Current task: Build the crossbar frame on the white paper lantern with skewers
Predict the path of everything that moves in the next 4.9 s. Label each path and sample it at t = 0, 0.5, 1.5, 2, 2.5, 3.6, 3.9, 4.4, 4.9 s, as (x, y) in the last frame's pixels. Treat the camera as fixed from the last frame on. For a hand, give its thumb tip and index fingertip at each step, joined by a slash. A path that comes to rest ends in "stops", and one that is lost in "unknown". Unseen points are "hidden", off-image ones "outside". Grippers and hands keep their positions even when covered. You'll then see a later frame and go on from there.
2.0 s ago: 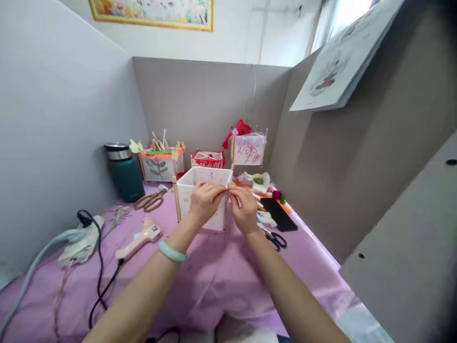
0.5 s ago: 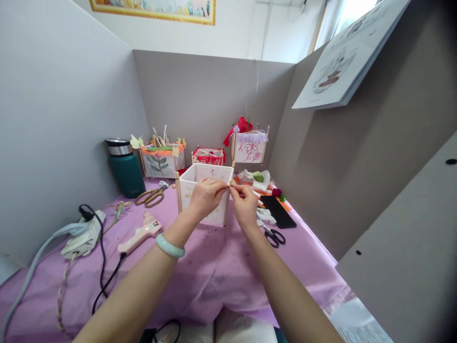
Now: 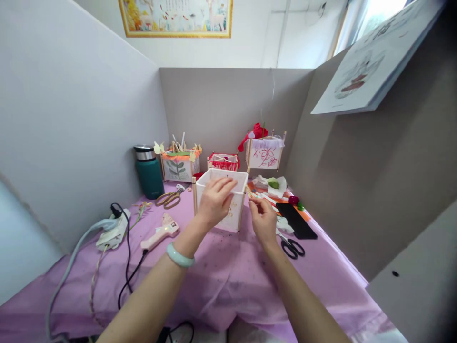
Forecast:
white paper lantern with gold flower drawing: (221, 200) (219, 198) (218, 195) (210, 184) (222, 193) (238, 200) (249, 215) (236, 186) (227, 188)
left hand: (230, 193)/(236, 184) (195, 207)/(198, 208) (198, 215)/(197, 216) (196, 211)/(196, 213) (200, 215)/(201, 214) (216, 232)/(217, 232) (221, 250)/(224, 250) (210, 209)/(210, 211) (206, 208)/(205, 208)
right hand: (252, 202)/(248, 201) (239, 224)/(238, 225) (240, 224)/(239, 225) (234, 226)/(231, 219) (244, 221)/(241, 221) (261, 225)/(260, 220) (271, 243)/(271, 239) (255, 211)/(254, 210) (245, 211)/(244, 211)

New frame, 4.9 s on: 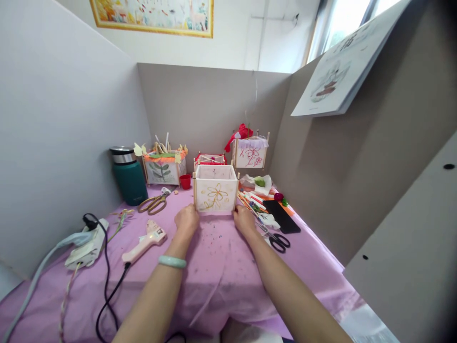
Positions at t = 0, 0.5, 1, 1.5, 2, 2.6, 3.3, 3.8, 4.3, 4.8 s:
left hand: (194, 211)/(194, 211) (194, 209)/(193, 210) (193, 209)/(192, 210) (194, 209)/(192, 211) (190, 209)/(188, 201) (197, 215)/(194, 213) stops
right hand: (234, 212)/(233, 212) (233, 211)/(232, 211) (233, 211)/(231, 212) (234, 211)/(232, 213) (242, 209)/(239, 203) (237, 213)/(234, 214) (234, 214)/(234, 214) (234, 214)/(234, 214) (234, 213)/(234, 213) (250, 203)/(248, 200)

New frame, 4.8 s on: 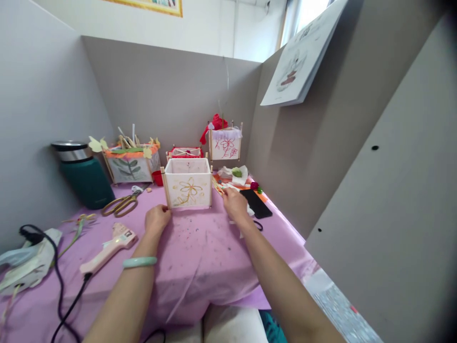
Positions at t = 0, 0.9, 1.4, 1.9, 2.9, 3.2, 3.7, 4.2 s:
right hand: (225, 195)/(224, 191) (245, 202)/(259, 194) (244, 199)/(249, 197) (237, 208)/(235, 208) (230, 202)/(232, 201) (211, 204)/(211, 204) (203, 210)/(203, 210) (207, 207)/(208, 209)

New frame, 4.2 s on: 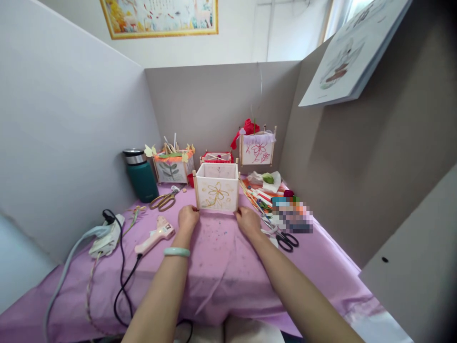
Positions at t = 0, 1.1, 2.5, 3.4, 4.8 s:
left hand: (200, 210)/(197, 210) (200, 199)/(197, 200) (201, 201)/(200, 203) (199, 211)/(199, 209) (201, 204)/(201, 204)
right hand: (236, 212)/(237, 213) (235, 206)/(235, 204) (238, 205)/(237, 203) (239, 211)/(239, 211) (239, 209)/(238, 209)

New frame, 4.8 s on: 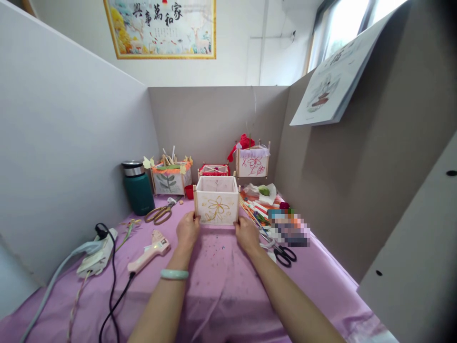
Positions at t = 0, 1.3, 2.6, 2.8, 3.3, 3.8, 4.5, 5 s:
left hand: (198, 216)/(199, 217) (182, 207)/(183, 199) (183, 220)/(180, 221) (182, 217)/(179, 222) (179, 212)/(176, 223) (171, 208)/(177, 210) (175, 207)/(180, 206) (182, 211)/(181, 209)
right hand: (237, 222)/(236, 222) (239, 216)/(237, 217) (240, 216)/(237, 218) (240, 216)/(237, 217) (241, 216)/(237, 219) (249, 212)/(245, 211) (248, 216)/(252, 208) (247, 215)/(251, 208)

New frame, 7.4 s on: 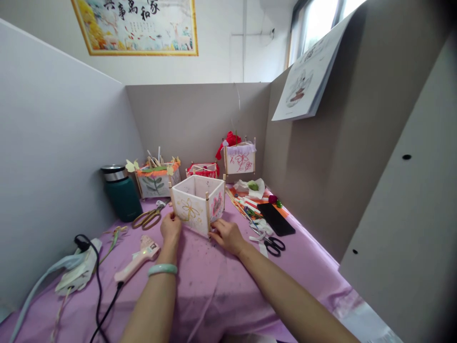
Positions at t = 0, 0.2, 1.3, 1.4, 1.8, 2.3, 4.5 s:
white paper lantern with gold flower drawing: (198, 204) (198, 204) (205, 202) stops
left hand: (179, 212)/(177, 213) (180, 212)/(177, 213) (187, 221)/(185, 222) (188, 221)/(186, 221) (188, 219)/(187, 221) (181, 219)/(183, 217) (182, 215)/(180, 210)
right hand: (209, 234)/(210, 228) (208, 234)/(211, 229) (228, 221)/(227, 219) (228, 221)/(227, 220) (228, 221)/(228, 220) (252, 214)/(251, 212) unknown

